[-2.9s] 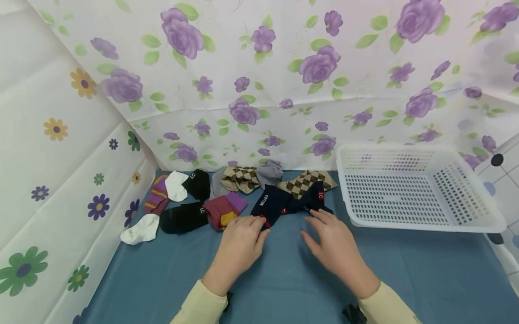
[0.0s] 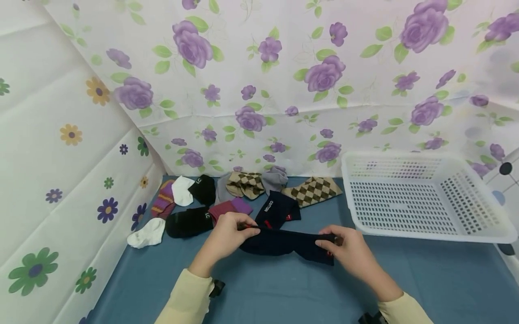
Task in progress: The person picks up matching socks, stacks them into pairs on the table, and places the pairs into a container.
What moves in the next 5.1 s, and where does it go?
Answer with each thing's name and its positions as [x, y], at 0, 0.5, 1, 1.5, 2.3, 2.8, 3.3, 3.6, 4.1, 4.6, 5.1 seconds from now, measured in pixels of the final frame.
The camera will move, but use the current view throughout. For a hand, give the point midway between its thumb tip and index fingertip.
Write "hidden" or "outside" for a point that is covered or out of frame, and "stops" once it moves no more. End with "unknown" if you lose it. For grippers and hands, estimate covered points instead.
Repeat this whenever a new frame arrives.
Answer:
navy sock with red marks: [288, 243] [293, 251] [299, 263] stops
left hand: [257, 228] [257, 235] [259, 244] [257, 242] [273, 250] [268, 250] [266, 250] [266, 249] [270, 215] [279, 209] [272, 218]
right hand: [311, 238] [320, 239] [323, 246] [322, 249] [315, 255] [317, 257] [319, 257] [318, 254] [313, 235] stops

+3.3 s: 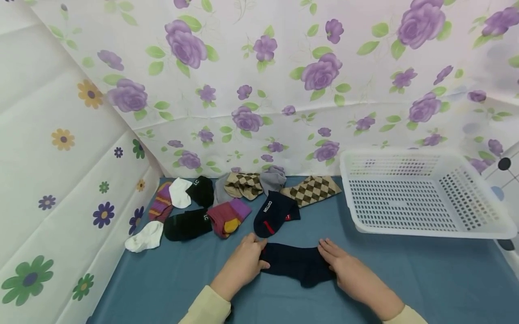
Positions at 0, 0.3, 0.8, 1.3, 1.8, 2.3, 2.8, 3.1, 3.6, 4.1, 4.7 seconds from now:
navy sock with red marks: [277, 212] [277, 212] [277, 212] [277, 212] [283, 208] [281, 219] [295, 224] [296, 227] [294, 224] [297, 225] [295, 216]
left hand: [266, 251] [266, 250] [269, 216] [277, 210] [271, 218] [269, 205] [285, 208] [294, 223] [274, 218] [267, 220] [255, 210]
right hand: [319, 257] [318, 254] [313, 235] [308, 231] [310, 234] [307, 229] [300, 217] [295, 231] [305, 225] [314, 224] [321, 207]

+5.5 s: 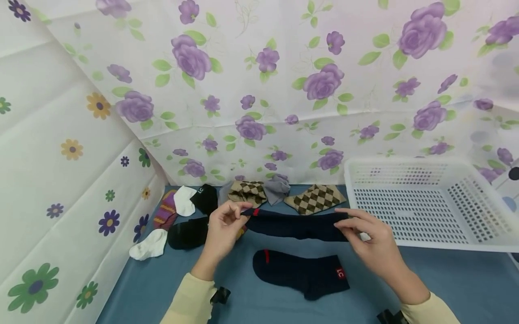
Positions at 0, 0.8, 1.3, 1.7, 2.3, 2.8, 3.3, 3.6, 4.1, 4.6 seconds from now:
navy sock with red marks: [295, 226] [298, 254] [300, 270] [302, 273] stops
left hand: [242, 214] [258, 239] [261, 250] [263, 257] [267, 252] [269, 257] [267, 258] [267, 257] stops
right hand: [333, 225] [330, 248] [329, 259] [330, 262] [327, 262] [320, 273] [323, 274] [320, 270] [324, 265] [331, 264]

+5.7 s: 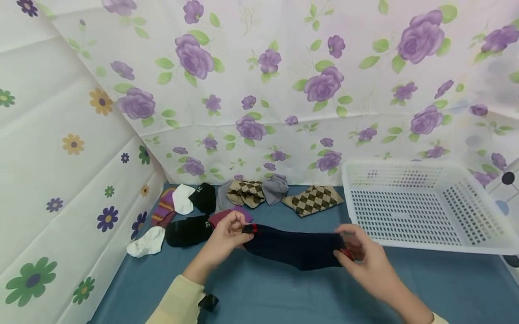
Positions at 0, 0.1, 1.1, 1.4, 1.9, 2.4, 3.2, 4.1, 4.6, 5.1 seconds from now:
navy sock with red marks: [294, 248] [296, 245] [348, 193] [368, 193] [394, 195] [408, 206] [406, 216] [400, 218] stops
left hand: [247, 228] [244, 226] [302, 185] [324, 184] [354, 186] [372, 197] [372, 205] [372, 205] [346, 180] [290, 183]
right hand: [330, 241] [332, 234] [377, 184] [396, 184] [421, 185] [431, 198] [426, 209] unknown

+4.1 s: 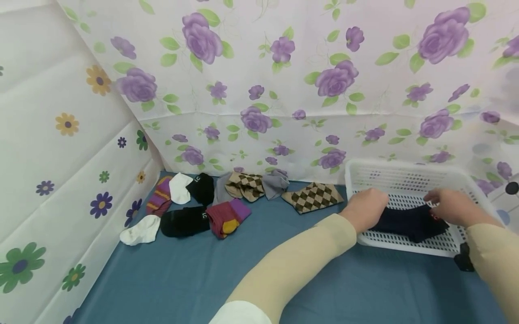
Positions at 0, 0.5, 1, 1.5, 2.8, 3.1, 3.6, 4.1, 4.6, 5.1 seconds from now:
beige and brown argyle sock: [313, 197] [313, 197] [313, 197] [313, 197] [320, 212] [303, 222] [306, 241] [303, 227] [315, 230] [315, 226]
left hand: [375, 207] [353, 180] [297, 181] [272, 215] [264, 243] [267, 235] [286, 232] [294, 223] [302, 227] [293, 218]

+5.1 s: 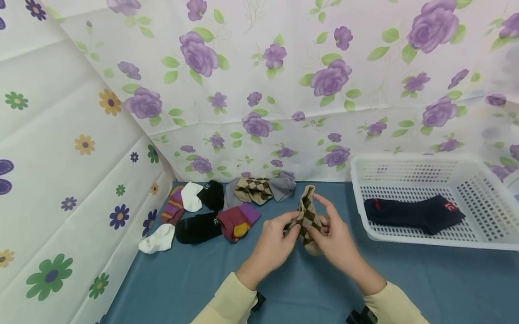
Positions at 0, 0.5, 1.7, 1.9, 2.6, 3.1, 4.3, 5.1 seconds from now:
beige and brown argyle sock: [309, 221] [303, 237] [309, 250] [308, 245] [297, 232] [296, 226] [294, 245] [300, 259]
left hand: [298, 217] [294, 212] [304, 243] [292, 246] [271, 221] [266, 218] [244, 231] [259, 248]
right hand: [305, 212] [290, 234] [315, 229] [317, 226] [324, 232] [332, 217] [328, 242] [337, 254]

